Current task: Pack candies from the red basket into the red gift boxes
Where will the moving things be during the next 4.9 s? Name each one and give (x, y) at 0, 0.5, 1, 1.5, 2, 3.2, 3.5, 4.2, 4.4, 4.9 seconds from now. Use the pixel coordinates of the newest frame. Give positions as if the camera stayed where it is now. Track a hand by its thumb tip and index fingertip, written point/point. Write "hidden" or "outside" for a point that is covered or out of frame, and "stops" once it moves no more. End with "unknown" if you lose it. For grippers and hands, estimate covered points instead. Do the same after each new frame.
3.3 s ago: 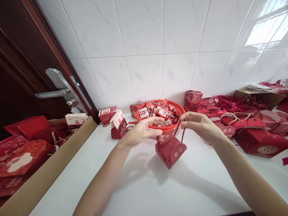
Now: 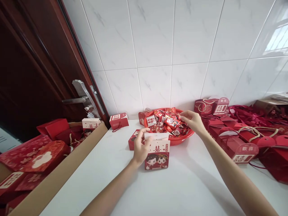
red gift box with cream top and cartoon faces: (157, 152) (163, 150) stops
handful of red and white candy packets: hidden (171, 112) (180, 110) (185, 111) (185, 112) (185, 113) (182, 112) (186, 112) stops
left hand: (151, 135)/(149, 131) (152, 121)/(153, 121) (165, 131)/(167, 126) (165, 120)/(167, 113) (164, 116)/(166, 116) (168, 118)/(166, 122) (168, 112)/(168, 115) (170, 137)/(171, 136) (171, 137)/(171, 135) (170, 125)/(170, 124)
right hand: (179, 117)/(178, 116) (168, 117)/(169, 115) (178, 110)/(179, 109) (181, 112)/(184, 110) (181, 113)/(183, 112) (183, 113)/(184, 112) (179, 111)/(179, 110) (182, 111)/(186, 111) stops

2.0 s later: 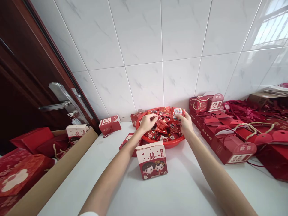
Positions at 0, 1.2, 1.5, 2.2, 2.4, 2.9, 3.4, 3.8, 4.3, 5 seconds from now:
red gift box with cream top and cartoon faces: (152, 161) (152, 161) (152, 161) (152, 161) (152, 161) (152, 161) (152, 161) (152, 161) (152, 161) (161, 169)
handful of red and white candy packets: (179, 113) (179, 113) (175, 113) (180, 113) (180, 113) (180, 112) (172, 114) (166, 116) (175, 118) (166, 136)
left hand: (157, 117)/(159, 118) (161, 120)/(160, 124) (161, 114)/(161, 116) (165, 140)/(166, 138) (166, 140)/(166, 137) (164, 127)/(164, 126) (161, 118)/(160, 117) (158, 111)/(157, 112) (145, 151)/(148, 144) (160, 158)/(159, 145)
right hand: (175, 114)/(177, 112) (177, 113)/(178, 112) (172, 112)/(173, 111) (176, 112)/(180, 111) (176, 111)/(180, 111) (176, 111)/(181, 111) (169, 115)/(171, 113) (163, 118)/(163, 115) (169, 126)/(169, 115) (165, 147)/(158, 134)

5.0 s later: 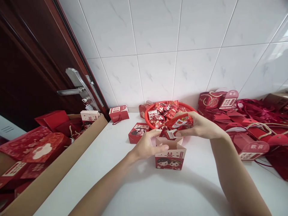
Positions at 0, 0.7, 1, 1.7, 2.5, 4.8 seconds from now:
red gift box with cream top and cartoon faces: (170, 155) (169, 155) (170, 156) (170, 155) (162, 146) (274, 175)
handful of red and white candy packets: (177, 125) (167, 131) (174, 140) hidden hidden hidden
left hand: (168, 146)/(168, 134) (169, 147)/(169, 131) (169, 150)/(169, 131) (169, 148)/(169, 131) (157, 131)/(154, 117) (137, 120)/(134, 117)
right hand: (176, 135)/(169, 123) (165, 133)/(167, 133) (173, 142)/(177, 142) (171, 139)/(168, 145) (176, 135)/(169, 120) unknown

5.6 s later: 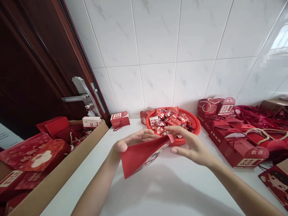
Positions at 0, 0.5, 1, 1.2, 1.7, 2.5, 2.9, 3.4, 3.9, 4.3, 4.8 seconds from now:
red gift box with wedding couple picture: (144, 155) (162, 155) (166, 155) (167, 156) (173, 154) stops
handful of red and gold candy packets: hidden hidden hidden hidden hidden (179, 117) (175, 118) (189, 116) (190, 116) (191, 116) (187, 116)
left hand: (125, 150)/(155, 136) (156, 136)/(160, 135) (163, 139)/(163, 139) (164, 140)/(164, 139) (158, 123)/(161, 126) (178, 139)/(171, 135) (176, 119)/(174, 119) (174, 137)/(178, 139) (173, 138)/(176, 132) (176, 135)/(173, 134) (173, 112)/(168, 117)
right hand: (171, 148)/(166, 132) (167, 134)/(177, 143) (178, 119)/(180, 126) (178, 133)/(175, 130) (177, 136)/(174, 133) (182, 114)/(183, 113) (179, 114)/(178, 113) (188, 108)/(189, 112) (189, 110)/(191, 111) (190, 112)/(192, 112) (186, 112)/(187, 111)

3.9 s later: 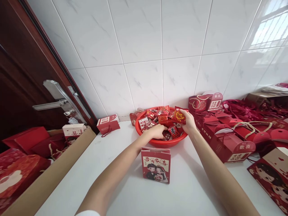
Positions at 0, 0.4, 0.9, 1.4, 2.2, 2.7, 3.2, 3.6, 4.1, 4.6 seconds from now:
handful of red and gold candy packets: (180, 115) (180, 115) (177, 116) (178, 116) (186, 113) (186, 113) (184, 110) (190, 109) (180, 109) (171, 116)
small candy packet with white label: hidden hidden (161, 112) (153, 112) hidden hidden hidden hidden hidden hidden
left hand: (164, 140)/(168, 133) (167, 136)/(164, 135) (162, 112)/(158, 118) (155, 112)/(152, 109) (174, 129)/(173, 124) (176, 120)/(173, 124) (172, 108)/(177, 108) (178, 118)/(181, 118) (167, 110)/(167, 111) (158, 119)/(158, 116)
right hand: (178, 109)/(180, 111) (180, 111)/(182, 111) (175, 112)/(177, 111) (176, 111)/(178, 111) (188, 109)/(188, 109) (188, 109)/(189, 110) (188, 106)/(188, 106) (194, 108)/(193, 107) (183, 105)/(183, 105) (170, 111)/(170, 109)

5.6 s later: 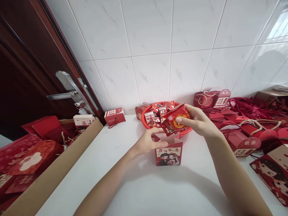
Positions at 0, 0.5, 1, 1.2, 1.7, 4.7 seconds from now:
handful of red and gold candy packets: (176, 120) (171, 131) (169, 131) (170, 136) hidden hidden
left hand: (170, 143)/(171, 132) (170, 146)/(171, 132) (169, 147)/(169, 134) (169, 148)/(170, 133) (169, 147)/(170, 129) (150, 128)/(151, 127)
right hand: (177, 119)/(172, 114) (169, 132)/(168, 129) (166, 134)/(168, 133) (167, 139)/(172, 138) (169, 140)/(165, 136) (230, 160)/(228, 158)

